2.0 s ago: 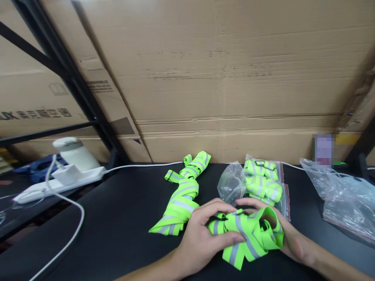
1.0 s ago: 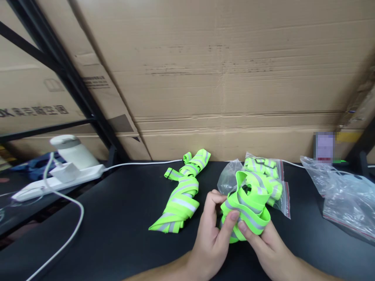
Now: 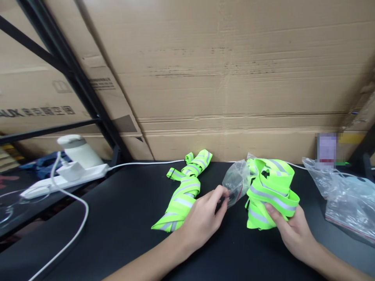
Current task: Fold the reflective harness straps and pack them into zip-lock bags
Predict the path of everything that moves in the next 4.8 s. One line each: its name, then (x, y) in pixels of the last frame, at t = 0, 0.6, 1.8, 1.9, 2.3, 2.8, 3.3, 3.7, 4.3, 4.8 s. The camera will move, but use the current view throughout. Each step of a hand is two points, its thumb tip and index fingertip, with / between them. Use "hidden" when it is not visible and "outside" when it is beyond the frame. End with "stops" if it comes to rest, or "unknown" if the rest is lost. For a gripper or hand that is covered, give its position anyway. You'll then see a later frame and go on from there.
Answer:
neon green reflective harness: (271, 194) (248, 220) (248, 228) (248, 228) (251, 220) (253, 219) (254, 214) (251, 214) (248, 218) (252, 222)
clear zip-lock bag: (236, 181) (209, 169) (229, 175) (228, 174) (226, 176) (229, 176) (231, 175) (229, 178) (226, 178) (219, 180)
left hand: (225, 200)/(230, 198) (208, 180)/(209, 175) (222, 209)/(245, 192) (222, 210)/(247, 193) (222, 209)/(245, 193) (231, 213)/(249, 195) (233, 208)/(246, 199) (227, 203)/(238, 190) (231, 200)/(237, 200) (239, 205)/(249, 196)
right hand: (264, 204)/(259, 188) (251, 234)/(240, 207) (243, 224)/(235, 217) (243, 226)/(235, 217) (246, 214)/(241, 213) (247, 213)/(245, 218) (248, 209)/(244, 209) (248, 205)/(243, 209) (246, 215)/(242, 215) (246, 224)/(247, 198)

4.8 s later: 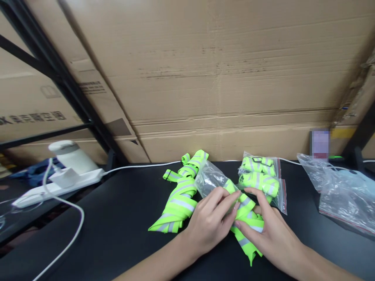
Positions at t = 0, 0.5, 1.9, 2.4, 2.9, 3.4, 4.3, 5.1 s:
neon green reflective harness: (246, 219) (242, 223) (236, 216) (237, 207) (240, 202) (243, 204) (248, 197) (241, 200)
clear zip-lock bag: (211, 180) (210, 182) (206, 184) (210, 181) (211, 179) (215, 177) (237, 170) (232, 176)
left hand: (234, 203)/(243, 193) (233, 204)/(241, 199) (229, 197)/(232, 191) (231, 206)/(242, 195) (231, 209)/(244, 196) (235, 216)/(248, 209) (228, 202)/(231, 199) (225, 199)/(230, 202)
right hand: (241, 221)/(242, 196) (238, 231)/(237, 221) (246, 226)/(229, 217) (247, 215)/(232, 199) (243, 212)/(235, 191) (241, 208)/(241, 187) (252, 191)/(252, 184) (243, 214)/(245, 185)

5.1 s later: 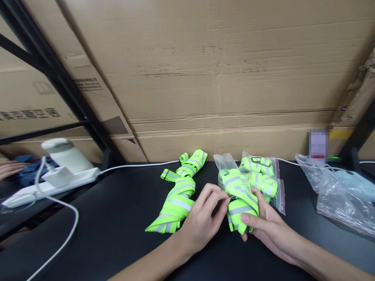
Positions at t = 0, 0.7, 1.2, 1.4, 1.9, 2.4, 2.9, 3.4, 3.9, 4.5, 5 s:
neon green reflective harness: (240, 200) (240, 197) (233, 194) (232, 193) (228, 195) (225, 192) (226, 192) (225, 190) (223, 178) (224, 180) (223, 181)
clear zip-lock bag: (231, 176) (231, 183) (230, 187) (230, 187) (226, 193) (225, 197) (226, 196) (225, 194) (223, 182) stops
left hand: (224, 200)/(229, 203) (228, 214)/(234, 202) (238, 213)/(231, 182) (235, 212)/(230, 191) (234, 213)/(228, 204) (224, 202)/(217, 216) (232, 211)/(229, 214) (223, 203)/(224, 213) (217, 196)/(227, 194) (210, 202)/(213, 209) (215, 204)/(221, 202)
right hand: (242, 215)/(244, 185) (240, 206)/(247, 182) (242, 207)/(235, 184) (240, 207)/(237, 192) (239, 210)/(241, 205) (241, 215)/(241, 218) (247, 218)/(242, 219) (246, 219)/(244, 224) (240, 197)/(236, 198) (245, 197)/(243, 202) (246, 196)/(245, 199)

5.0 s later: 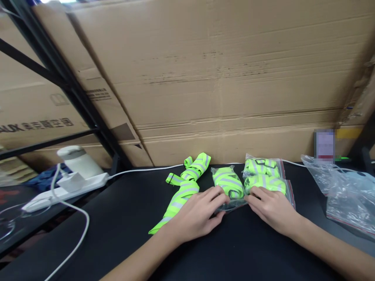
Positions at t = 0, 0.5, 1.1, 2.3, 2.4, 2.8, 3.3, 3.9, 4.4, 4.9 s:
left hand: (220, 208)/(226, 206) (225, 204)/(224, 204) (222, 205)/(228, 202) (220, 213)/(227, 204) (218, 213)/(226, 203) (212, 204)/(216, 204) (216, 202)/(214, 206) (213, 198)/(208, 207) (219, 200)/(222, 198) (220, 198)/(221, 201)
right hand: (251, 199)/(250, 203) (244, 203)/(246, 200) (247, 201)/(244, 200) (250, 204)/(244, 201) (250, 205)/(243, 200) (250, 198)/(252, 204) (249, 197)/(253, 204) (250, 196)/(252, 203) (250, 196)/(249, 200) (249, 195)/(246, 199)

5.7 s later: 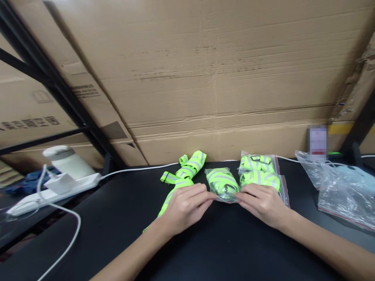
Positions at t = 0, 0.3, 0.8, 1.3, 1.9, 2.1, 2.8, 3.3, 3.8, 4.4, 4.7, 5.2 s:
left hand: (212, 195)/(216, 198) (217, 198)/(222, 199) (219, 201)/(221, 206) (223, 204)/(227, 205) (221, 201)/(225, 203) (224, 202)/(226, 205) (224, 203)/(227, 206) (219, 200)/(219, 204) (222, 201)/(219, 204) (216, 196)/(217, 200) (213, 195)/(213, 198) (209, 195)/(210, 200)
right hand: (241, 196)/(238, 196) (241, 194)/(243, 204) (238, 199)/(236, 203) (237, 200)/(234, 204) (238, 199)/(232, 203) (235, 202)/(232, 204) (236, 203)/(234, 206) (237, 200)/(235, 204) (236, 199)/(235, 203) (236, 198)/(235, 202) (238, 196)/(237, 200) (239, 197)/(238, 201)

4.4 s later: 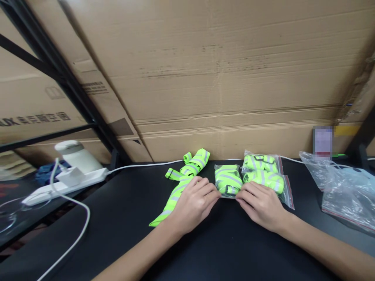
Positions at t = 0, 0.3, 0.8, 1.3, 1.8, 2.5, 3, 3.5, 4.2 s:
neon green reflective harness: (228, 180) (229, 179) (229, 179) (229, 180) (228, 180) (228, 180) (229, 174) (227, 172) (219, 174)
clear zip-lock bag: (228, 182) (229, 180) (228, 182) (229, 182) (228, 183) (228, 182) (229, 177) (227, 175) (222, 176)
left hand: (220, 194)/(221, 198) (216, 192)/(217, 195) (213, 192)/(214, 197) (219, 198)/(218, 202) (218, 198)/(218, 205) (221, 200)/(220, 204) (221, 200)/(223, 193) (218, 198)/(219, 193) (216, 192)/(223, 183)
right hand: (240, 196)/(238, 200) (241, 194)/(241, 198) (243, 195)/(241, 199) (242, 196)/(241, 203) (241, 197)/(241, 205) (239, 200)/(239, 205) (238, 204)/(230, 196) (238, 205)/(230, 199) (239, 206)/(234, 208)

